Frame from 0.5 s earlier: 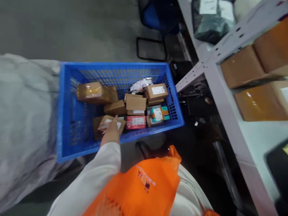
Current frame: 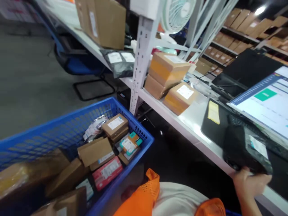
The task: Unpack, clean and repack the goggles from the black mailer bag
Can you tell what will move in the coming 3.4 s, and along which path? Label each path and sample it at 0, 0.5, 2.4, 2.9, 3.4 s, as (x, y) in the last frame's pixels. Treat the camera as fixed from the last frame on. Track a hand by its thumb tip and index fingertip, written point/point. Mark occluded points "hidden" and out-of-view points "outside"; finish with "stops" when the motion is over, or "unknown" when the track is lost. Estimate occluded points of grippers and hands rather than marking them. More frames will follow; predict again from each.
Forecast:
black mailer bag: hidden (236, 145) (240, 138) (233, 143) (225, 137)
flat cardboard box with white label: hidden (162, 133) (192, 78) stops

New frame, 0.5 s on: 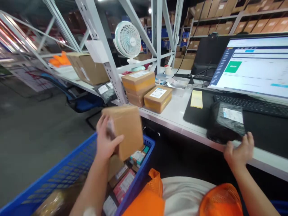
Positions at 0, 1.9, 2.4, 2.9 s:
black mailer bag: (226, 122) (231, 114) (226, 121) (216, 118)
flat cardboard box with white label: (124, 130) (156, 83) stops
left hand: (133, 128)/(118, 107) (237, 107)/(235, 99) (229, 106)/(228, 107) (198, 96)/(195, 97)
right hand: (227, 142)/(242, 134) outside/(280, 116) unknown

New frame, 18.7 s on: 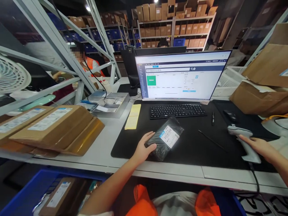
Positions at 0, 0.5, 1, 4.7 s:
black mailer bag: (166, 139) (175, 141) (165, 138) (80, 29)
left hand: (156, 145)/(156, 134) (162, 140)/(164, 137) (145, 136)/(145, 127) (93, 55)/outside
right hand: (241, 135)/(245, 144) (193, 146)/(191, 128) (181, 137)/(178, 133) (203, 161)/(197, 155)

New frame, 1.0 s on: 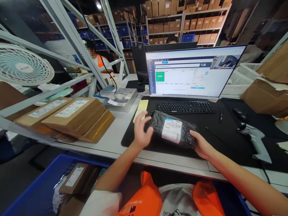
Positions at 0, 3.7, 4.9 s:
black mailer bag: (173, 130) (102, 24) (112, 35)
left hand: (155, 126)/(154, 118) (111, 49)/outside (117, 57)/(90, 13)
right hand: (187, 130)/(185, 126) (208, 154)/(202, 149) (209, 154)/(203, 149)

